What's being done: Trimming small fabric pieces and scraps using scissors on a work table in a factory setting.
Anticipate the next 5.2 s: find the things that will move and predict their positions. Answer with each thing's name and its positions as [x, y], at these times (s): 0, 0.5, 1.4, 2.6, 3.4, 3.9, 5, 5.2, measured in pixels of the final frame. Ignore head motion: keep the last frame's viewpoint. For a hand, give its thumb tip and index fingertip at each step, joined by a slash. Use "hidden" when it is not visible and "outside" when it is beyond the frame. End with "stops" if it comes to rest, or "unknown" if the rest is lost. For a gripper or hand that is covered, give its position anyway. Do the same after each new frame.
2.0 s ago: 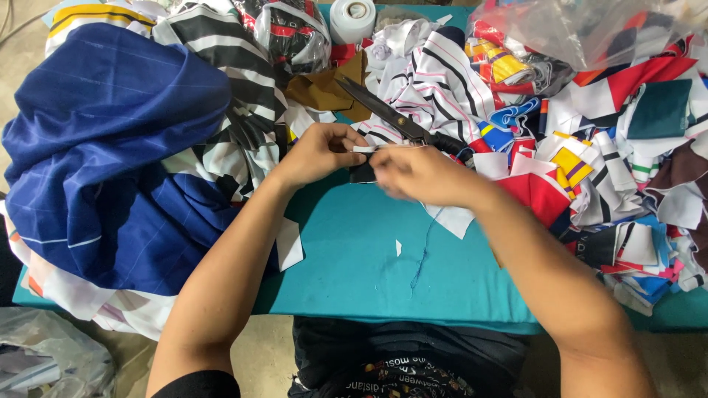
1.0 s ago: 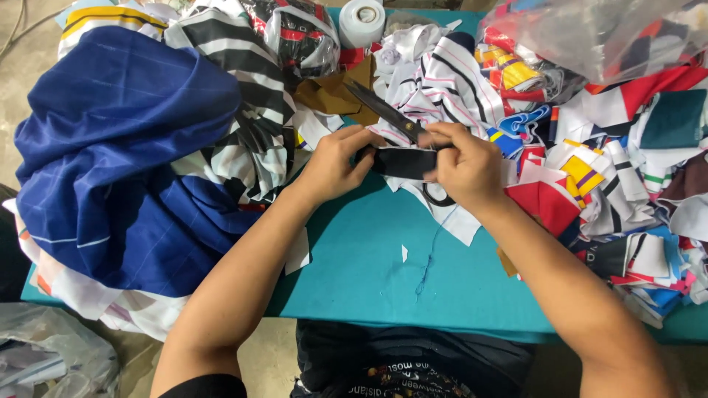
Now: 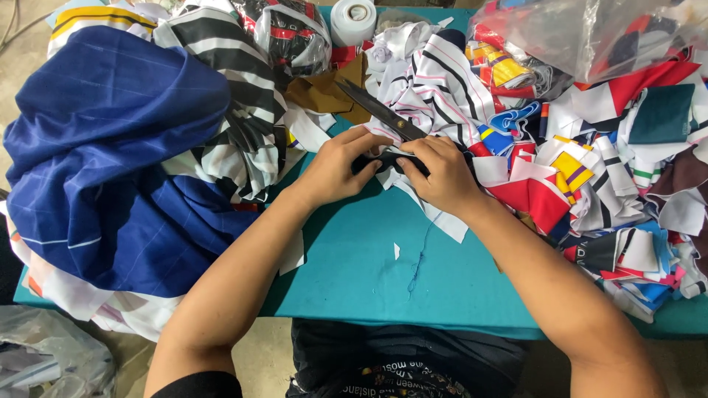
black fabric strip with white backing: [391, 160] [385, 156] [388, 158] [384, 180] [385, 178] [385, 171] [388, 162] [385, 160]
left hand: [379, 162]/[388, 147] [376, 157]/[376, 151] [367, 158]/[376, 149] [388, 158]/[378, 180] [382, 177]/[396, 175] [381, 171]/[389, 167] [374, 161]/[376, 149] [375, 159]/[374, 150]
right hand: [401, 158]/[398, 151] [408, 148]/[404, 142] [418, 149]/[404, 147] [379, 189]/[377, 185] [393, 181]/[385, 163] [403, 165]/[402, 160] [402, 163]/[399, 159] [398, 162]/[396, 159]

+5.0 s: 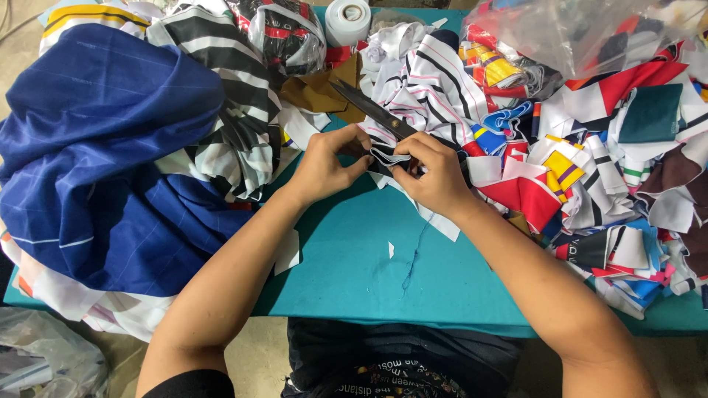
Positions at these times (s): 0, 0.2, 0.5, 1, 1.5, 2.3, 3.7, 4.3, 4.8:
left hand: [369, 160]/[371, 148] [369, 157]/[369, 149] [369, 157]/[368, 149] [368, 157]/[372, 149] [369, 154]/[374, 146] [370, 158]/[376, 150] [380, 161]/[385, 151] [380, 170]/[384, 165] [386, 166]/[380, 180]
right hand: [396, 162]/[393, 158] [392, 161]/[391, 157] [389, 162]/[386, 157] [382, 168]/[387, 155] [384, 166]/[388, 152] [390, 165]/[385, 154] [395, 157]/[397, 140] [400, 154]/[419, 113] [397, 155]/[409, 122]

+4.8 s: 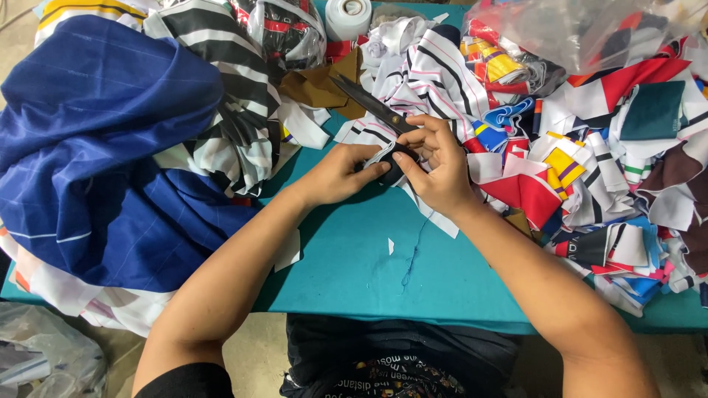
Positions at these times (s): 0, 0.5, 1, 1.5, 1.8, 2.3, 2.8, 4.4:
black fabric strip with white backing: [392, 161] [389, 162] [386, 165] [382, 168] [382, 158] [388, 137] [407, 135] hidden
clear plastic bag of scraps: [580, 32] [580, 32] [580, 32] [580, 32] [580, 32] [580, 32] [580, 32] [604, 30]
left hand: [387, 163]/[381, 176] [388, 171]/[391, 173] [384, 161]/[391, 167] [377, 146]/[387, 167] [380, 157]/[387, 161] [381, 137]/[395, 146] [405, 139]/[410, 144] [422, 160]/[403, 168]
right hand: [398, 151]/[411, 118] [392, 157]/[401, 122] [389, 160]/[385, 153] [393, 156]/[384, 159] [392, 155]/[391, 145] [400, 142]/[399, 134] [415, 133]/[404, 128] [683, 55]/[669, 92]

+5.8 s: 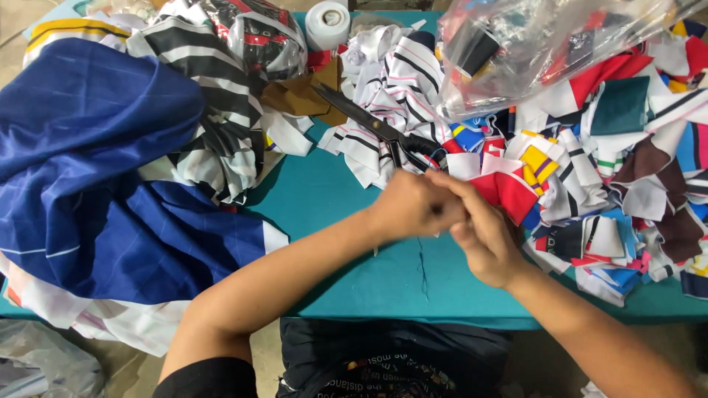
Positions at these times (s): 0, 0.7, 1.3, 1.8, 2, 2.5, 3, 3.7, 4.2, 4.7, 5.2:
blue and pink striped fabric strip: [476, 125] [476, 125] [476, 125] [489, 129] [492, 132] [477, 143] [405, 180] [394, 183] [410, 166] [384, 144] [447, 113]
left hand: [470, 215]/[441, 216] [442, 178]/[420, 191] [464, 151]/[457, 149] [477, 132]/[469, 130] [486, 138]/[482, 133] [451, 153]/[459, 143] [388, 160]/[392, 166] [399, 181]/[396, 153] [395, 179]/[395, 163] [328, 113]/[334, 104] [329, 111]/[337, 101]
right hand: [453, 226]/[436, 176] [487, 141]/[497, 119] [521, 137]/[511, 117] [511, 131]/[510, 121] [512, 132]/[511, 122] [483, 152]/[477, 131] [488, 143]/[481, 134] [410, 153]/[405, 150] [457, 139]/[442, 133] [454, 140]/[438, 144] [563, 121]/[561, 113]

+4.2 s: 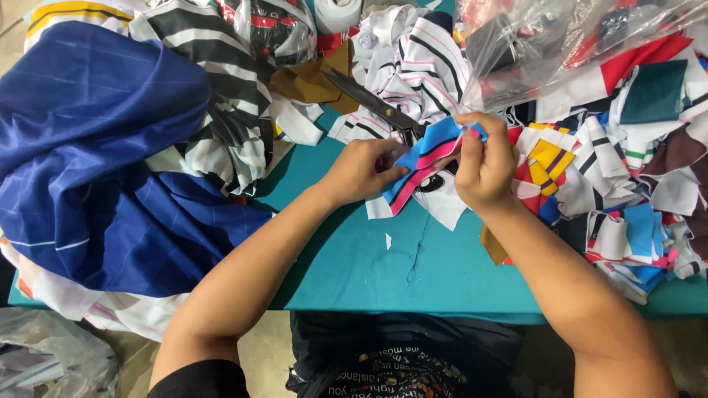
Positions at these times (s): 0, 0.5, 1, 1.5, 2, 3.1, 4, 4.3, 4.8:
blue and pink striped fabric strip: [426, 157] [401, 133] [474, 99] [401, 155] [384, 149] [394, 149] [379, 133] [383, 142] [383, 127]
left hand: [407, 169]/[407, 152] [337, 99]/[343, 90] [339, 97]/[347, 86] [359, 107]/[377, 90] [384, 120]/[390, 95] [375, 118]/[391, 100] [337, 95]/[335, 58] [318, 83]/[314, 59] [296, 78]/[252, 11]
right hand: [475, 128]/[459, 120] [472, 128]/[454, 132] [594, 108]/[592, 99] [440, 137]/[431, 124] [411, 161]/[415, 156] [400, 159]/[392, 165] [406, 176]/[432, 182] [432, 177]/[428, 186] [485, 180]/[506, 189]

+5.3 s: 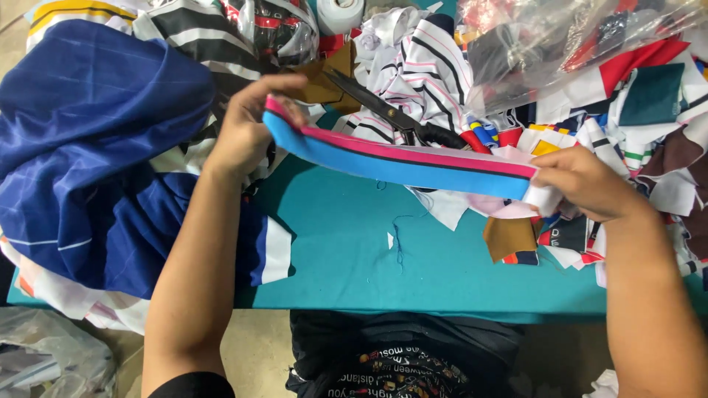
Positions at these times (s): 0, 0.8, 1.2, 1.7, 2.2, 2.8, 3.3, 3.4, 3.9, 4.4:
blue and pink striped fabric strip: [404, 164] [424, 165] [425, 139] [455, 144] [462, 144] [441, 151] [441, 132] [441, 136] [454, 147] [461, 139]
left hand: [286, 123]/[298, 81] [312, 125]/[324, 117] [298, 108]/[298, 96] [309, 125]/[325, 130] [315, 141]/[337, 142] [310, 112]/[321, 103] [304, 99]/[300, 88] [305, 107]/[300, 100] [319, 142]/[328, 125] [319, 130]/[320, 129]
right hand: [534, 178]/[527, 189] [543, 173]/[542, 180] [564, 168]/[555, 164] [619, 160]/[623, 148] [626, 150]/[624, 144] [580, 163]/[574, 154] [574, 144]/[576, 123] [581, 141]/[585, 116] [586, 137]/[603, 113] [607, 129]/[612, 125]

